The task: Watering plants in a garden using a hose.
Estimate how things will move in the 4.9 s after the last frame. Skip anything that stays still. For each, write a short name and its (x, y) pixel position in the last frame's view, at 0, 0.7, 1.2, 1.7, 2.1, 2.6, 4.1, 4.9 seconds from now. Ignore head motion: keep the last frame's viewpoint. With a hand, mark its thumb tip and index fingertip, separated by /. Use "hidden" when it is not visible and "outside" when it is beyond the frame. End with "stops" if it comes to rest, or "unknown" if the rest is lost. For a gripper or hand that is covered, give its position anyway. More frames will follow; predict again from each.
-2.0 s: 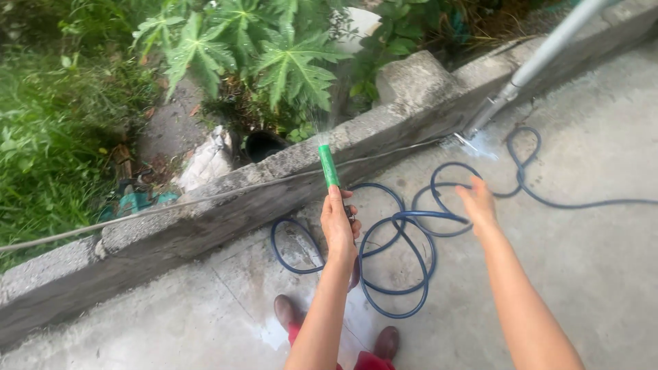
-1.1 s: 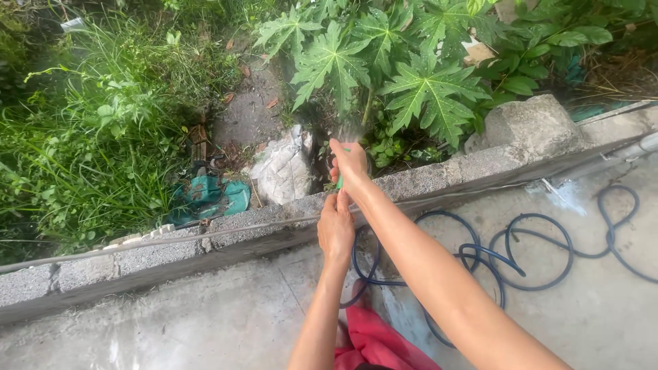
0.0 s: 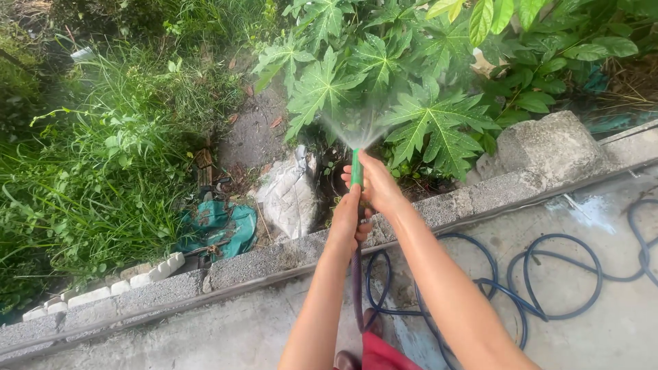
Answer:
blue garden hose with green spray nozzle: (357, 175) (350, 89) (336, 34) (352, 24) (366, 73) (370, 98) (402, 42) outside
left hand: (354, 184)/(364, 199) (350, 100)/(361, 106) (341, 73)/(347, 72) (356, 57)/(372, 74) (368, 90)/(390, 102) (373, 116)/(387, 127) (407, 67)/(406, 64) outside
right hand: (362, 151)/(355, 158) (365, 134)/(370, 122) (352, 62)/(354, 57) (366, 58)/(365, 56) (389, 101)/(383, 112) (397, 99)/(393, 104) (383, 16)/(392, 23) (444, 19)/(430, 21)

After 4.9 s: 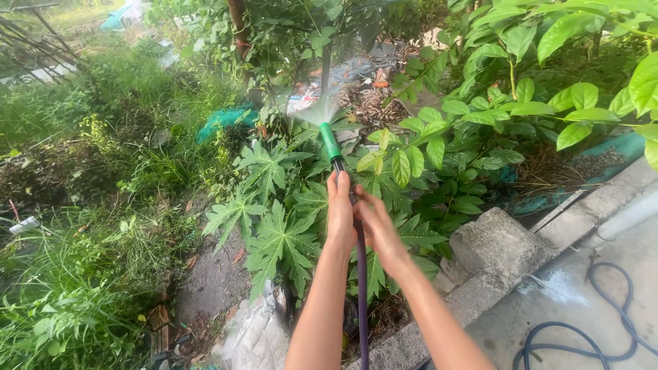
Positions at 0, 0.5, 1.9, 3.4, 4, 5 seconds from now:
blue garden hose with green spray nozzle: (333, 151) (325, 132) (349, 76) (301, 197) (312, 213) (360, 311)
left hand: (342, 174)/(345, 168) (339, 152)/(334, 148) (307, 222)/(324, 215) (297, 286)/(318, 276) (293, 302)/(313, 293) (369, 367)/(369, 353)
right hand: (363, 203)/(353, 196) (352, 192)/(351, 182) (363, 122)/(361, 116) (321, 223)/(321, 219) (331, 237)/(333, 233) (381, 348)/(381, 341)

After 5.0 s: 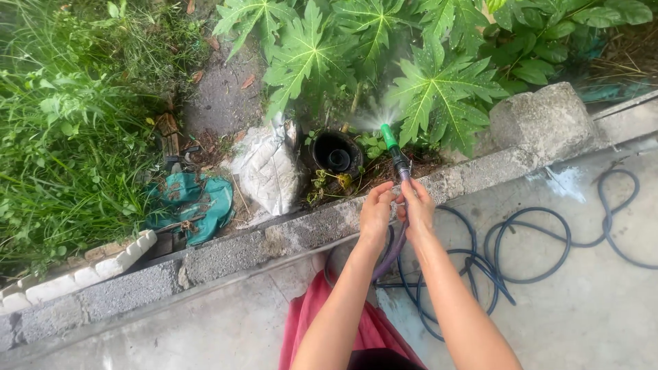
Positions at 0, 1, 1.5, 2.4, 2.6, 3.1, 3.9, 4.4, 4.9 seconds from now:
blue garden hose with green spray nozzle: (392, 145) (383, 175) (384, 172) (361, 159) (351, 164) (341, 178) (346, 182) (349, 186) (347, 194)
left hand: (388, 194)/(390, 184) (375, 229)/(377, 216) (359, 225)/(362, 212) (362, 197)/(356, 190) (358, 189)/(365, 197) (346, 197)/(341, 208) (349, 201)/(337, 191) (357, 209)/(337, 194) (352, 211)/(338, 199)
right hand: (405, 182)/(403, 177) (394, 214)/(393, 208) (390, 211)/(387, 207) (370, 200)/(370, 195) (355, 209)/(356, 203) (368, 188)/(364, 187) (338, 161)/(338, 173) (338, 175)/(354, 186) (346, 179)/(343, 192)

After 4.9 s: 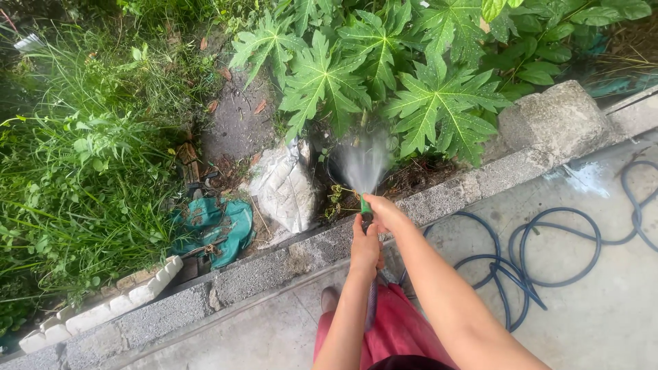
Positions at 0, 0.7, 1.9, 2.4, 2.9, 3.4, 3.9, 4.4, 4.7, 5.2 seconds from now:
blue garden hose with green spray nozzle: (366, 209) (368, 210) (355, 221) (346, 231) (354, 223) (363, 209) (365, 204) (360, 205) (360, 210) (360, 215)
left hand: (373, 225)/(358, 214) (376, 228)/(362, 212) (362, 230)/(346, 226) (343, 241)/(337, 226) (360, 228)/(348, 215) (372, 213)/(351, 201) (373, 210)/(355, 198) (367, 210)/(350, 199) (368, 214)/(349, 204) (368, 219)/(349, 208)
right hand: (363, 194)/(361, 207) (365, 200)/(364, 209) (355, 210)/(352, 222) (345, 220)/(346, 230) (355, 211)/(356, 225) (362, 199)/(356, 212) (362, 197)/(368, 207) (352, 195)/(362, 204) (352, 202)/(361, 208) (356, 207)/(358, 215)

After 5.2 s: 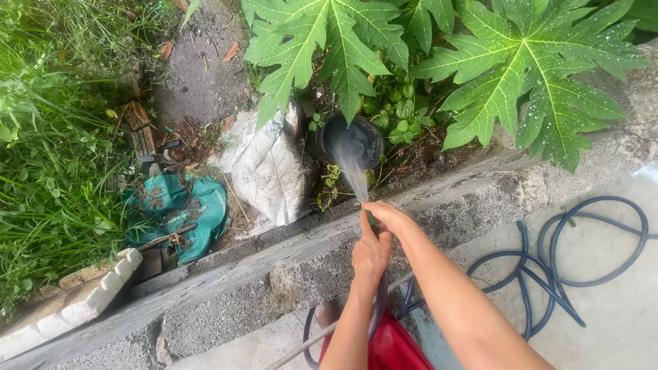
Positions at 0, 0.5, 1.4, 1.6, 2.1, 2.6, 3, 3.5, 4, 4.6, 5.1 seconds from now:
left hand: (384, 233)/(357, 212) (384, 221)/(361, 201) (383, 219)/(362, 201) (385, 220)/(364, 201) (382, 218)/(360, 201) (385, 222)/(362, 203) (387, 226)/(362, 205) (385, 231)/(365, 211) (381, 235)/(365, 215) (372, 237)/(357, 219) (372, 237)/(360, 218)
right hand: (362, 202)/(364, 210) (368, 189)/(368, 200) (379, 196)/(377, 192) (377, 194)/(375, 189) (385, 191)/(380, 187) (382, 196)/(377, 191) (370, 198)/(368, 193) (368, 206)/(371, 202) (366, 211)/(370, 208) (361, 213)/(365, 212) (360, 212)/(363, 211)

